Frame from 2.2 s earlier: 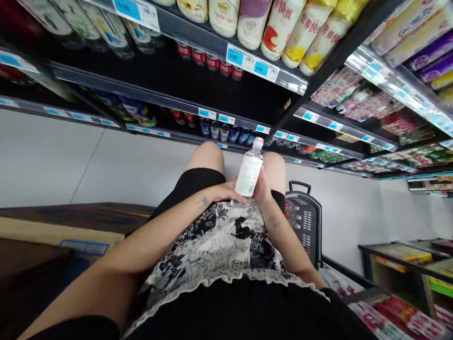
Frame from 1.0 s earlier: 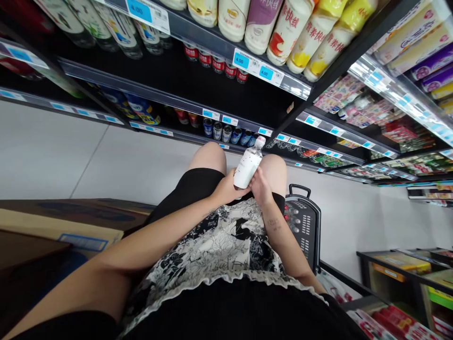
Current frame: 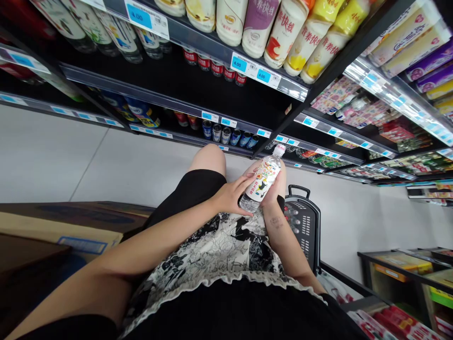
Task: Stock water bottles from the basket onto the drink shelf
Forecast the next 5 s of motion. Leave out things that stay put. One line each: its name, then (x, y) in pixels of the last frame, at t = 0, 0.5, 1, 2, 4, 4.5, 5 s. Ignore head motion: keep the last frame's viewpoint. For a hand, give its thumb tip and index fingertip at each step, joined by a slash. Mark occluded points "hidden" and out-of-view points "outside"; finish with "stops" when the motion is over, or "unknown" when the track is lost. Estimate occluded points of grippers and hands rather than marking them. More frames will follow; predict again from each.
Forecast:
left hand: (252, 218)/(256, 176) (252, 218)/(256, 176) (252, 217)/(256, 176) (253, 214)/(265, 185) unknown
right hand: (278, 170)/(256, 170) (278, 170)/(255, 171) (279, 170)/(256, 170) (279, 171)/(254, 171) (236, 151)/(217, 153) (234, 150)/(214, 153) (231, 151)/(213, 153)

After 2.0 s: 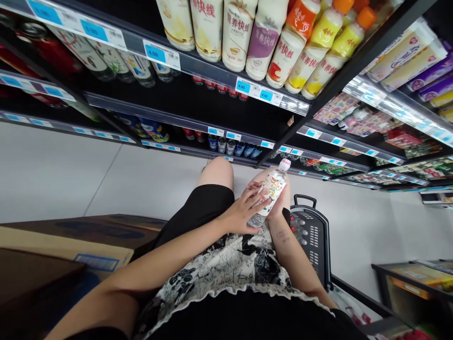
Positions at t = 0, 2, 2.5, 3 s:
right hand: (285, 185)/(260, 185) (242, 166)/(224, 168) (240, 165)/(221, 168) (237, 166)/(220, 169)

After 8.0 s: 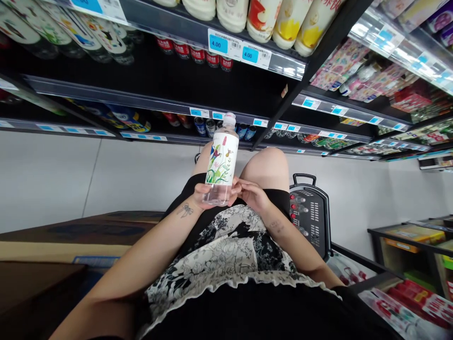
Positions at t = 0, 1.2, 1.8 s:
clear water bottle with blue and green label: (222, 162) (226, 165) (242, 166)
right hand: (241, 185)/(231, 184) (240, 191)/(235, 189) (248, 171)/(234, 172)

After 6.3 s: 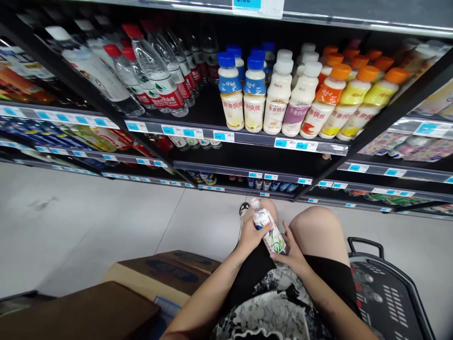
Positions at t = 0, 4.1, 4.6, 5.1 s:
left hand: (271, 223)/(265, 217) (338, 274)/(358, 275) (335, 268)/(350, 266) (338, 269)/(349, 266)
right hand: (273, 253)/(284, 221) (360, 302)/(362, 303) (370, 287)/(379, 291) (367, 288)/(369, 294)

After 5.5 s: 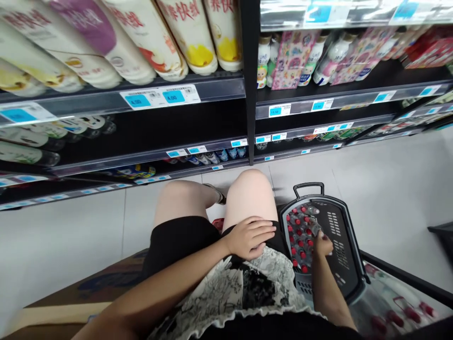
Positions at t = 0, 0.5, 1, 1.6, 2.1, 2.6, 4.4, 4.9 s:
clear water bottle with orange patterned label: (316, 230) (326, 231) (283, 260) (241, 267) (211, 238) (207, 219) stops
left hand: (263, 243)/(276, 237) (216, 261)/(222, 257) (153, 289)/(160, 269) (191, 221)/(197, 217) (203, 276)/(223, 250) (211, 249)/(222, 233) stops
right hand: (321, 232)/(322, 236) (349, 236)/(350, 234) (335, 277)/(332, 258) (237, 252)/(253, 244) (224, 194)/(218, 198) (215, 194)/(201, 205) unknown

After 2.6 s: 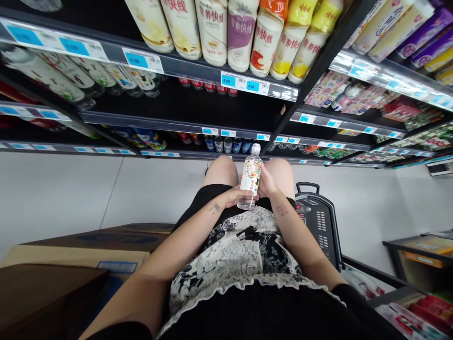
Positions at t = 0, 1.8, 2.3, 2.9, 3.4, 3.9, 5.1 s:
clear water bottle with orange patterned label: (250, 178) (250, 180) (250, 180) (251, 176) (266, 179) (264, 183) (263, 184)
left hand: (255, 197)/(256, 193) (254, 199)/(256, 195) (253, 199)/(256, 196) (260, 193)/(256, 177) (257, 198)/(257, 185) (260, 209)/(261, 199) (260, 211)/(262, 199)

